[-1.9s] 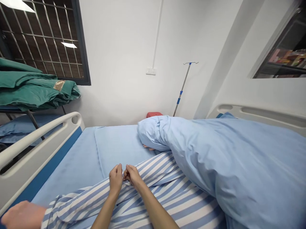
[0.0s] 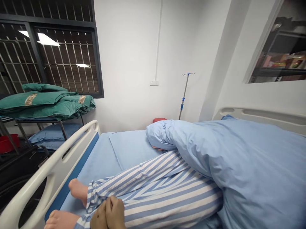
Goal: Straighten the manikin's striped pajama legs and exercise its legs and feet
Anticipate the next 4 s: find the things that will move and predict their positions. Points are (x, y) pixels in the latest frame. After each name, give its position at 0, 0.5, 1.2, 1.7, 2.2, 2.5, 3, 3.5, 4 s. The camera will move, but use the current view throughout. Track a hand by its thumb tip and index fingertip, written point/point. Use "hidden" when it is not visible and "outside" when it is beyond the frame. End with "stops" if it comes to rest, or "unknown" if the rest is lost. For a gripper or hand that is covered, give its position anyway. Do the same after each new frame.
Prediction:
left hand: (105, 210)/(108, 204) (110, 187)/(111, 193) (113, 195)/(115, 198) (118, 187)/(119, 195) unknown
right hand: (111, 197)/(107, 206) (115, 188)/(107, 200) (117, 191)/(113, 200) (123, 187)/(115, 196) unknown

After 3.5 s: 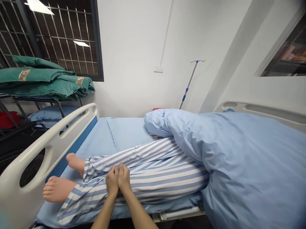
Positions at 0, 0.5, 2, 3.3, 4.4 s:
manikin's striped pajama trousers: (142, 173) (140, 174) (140, 174) (144, 170) (148, 171)
left hand: (117, 167)/(119, 174) (118, 168)/(120, 173) (128, 165)/(129, 171) (134, 163)/(136, 170) (138, 162)/(139, 170)
right hand: (121, 163)/(115, 173) (122, 164)/(118, 172) (131, 164)/(126, 170) (137, 160)/(133, 169) unknown

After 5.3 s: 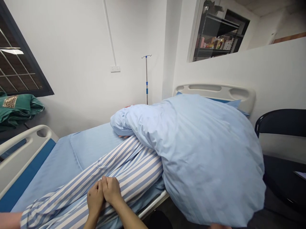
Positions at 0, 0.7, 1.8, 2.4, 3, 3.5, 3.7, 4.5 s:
manikin's striped pajama trousers: (110, 183) (110, 181) (109, 183) (109, 183) (109, 185) (107, 184) (109, 185) (104, 191)
left hand: (102, 181)/(104, 188) (107, 174)/(110, 180) (113, 173)/(115, 179) (116, 171)/(119, 178) (120, 172)/(122, 177) (121, 164)/(123, 171) (123, 165)/(125, 172) (126, 169)/(129, 174)

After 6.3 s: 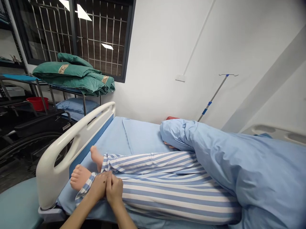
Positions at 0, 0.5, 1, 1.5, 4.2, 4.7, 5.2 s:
manikin's striped pajama trousers: (155, 184) (159, 182) (157, 181) (158, 181) (162, 181) (160, 181) (159, 181)
left hand: (109, 176)/(111, 178) (113, 165)/(112, 172) (113, 169)/(113, 175) (113, 172)/(114, 173) (127, 161)/(124, 170) unknown
right hand: (110, 172)/(105, 180) (117, 167)/(108, 174) (116, 168)/(108, 176) (114, 167)/(111, 174) (131, 166)/(120, 174) unknown

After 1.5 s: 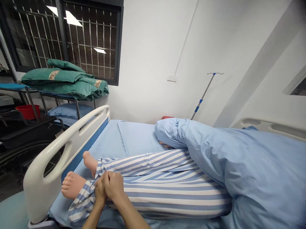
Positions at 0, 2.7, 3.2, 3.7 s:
left hand: (107, 177)/(109, 179) (120, 165)/(118, 174) unknown
right hand: (107, 172)/(104, 180) (124, 169)/(114, 178) unknown

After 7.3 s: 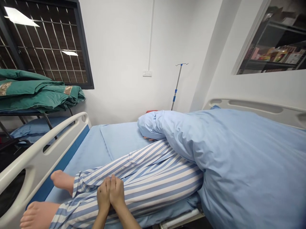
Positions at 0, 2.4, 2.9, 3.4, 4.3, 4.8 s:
right hand: (112, 175)/(106, 184) (122, 172)/(112, 181) (119, 172)/(111, 182) (118, 171)/(113, 181) (123, 171)/(116, 182) (121, 169)/(116, 180)

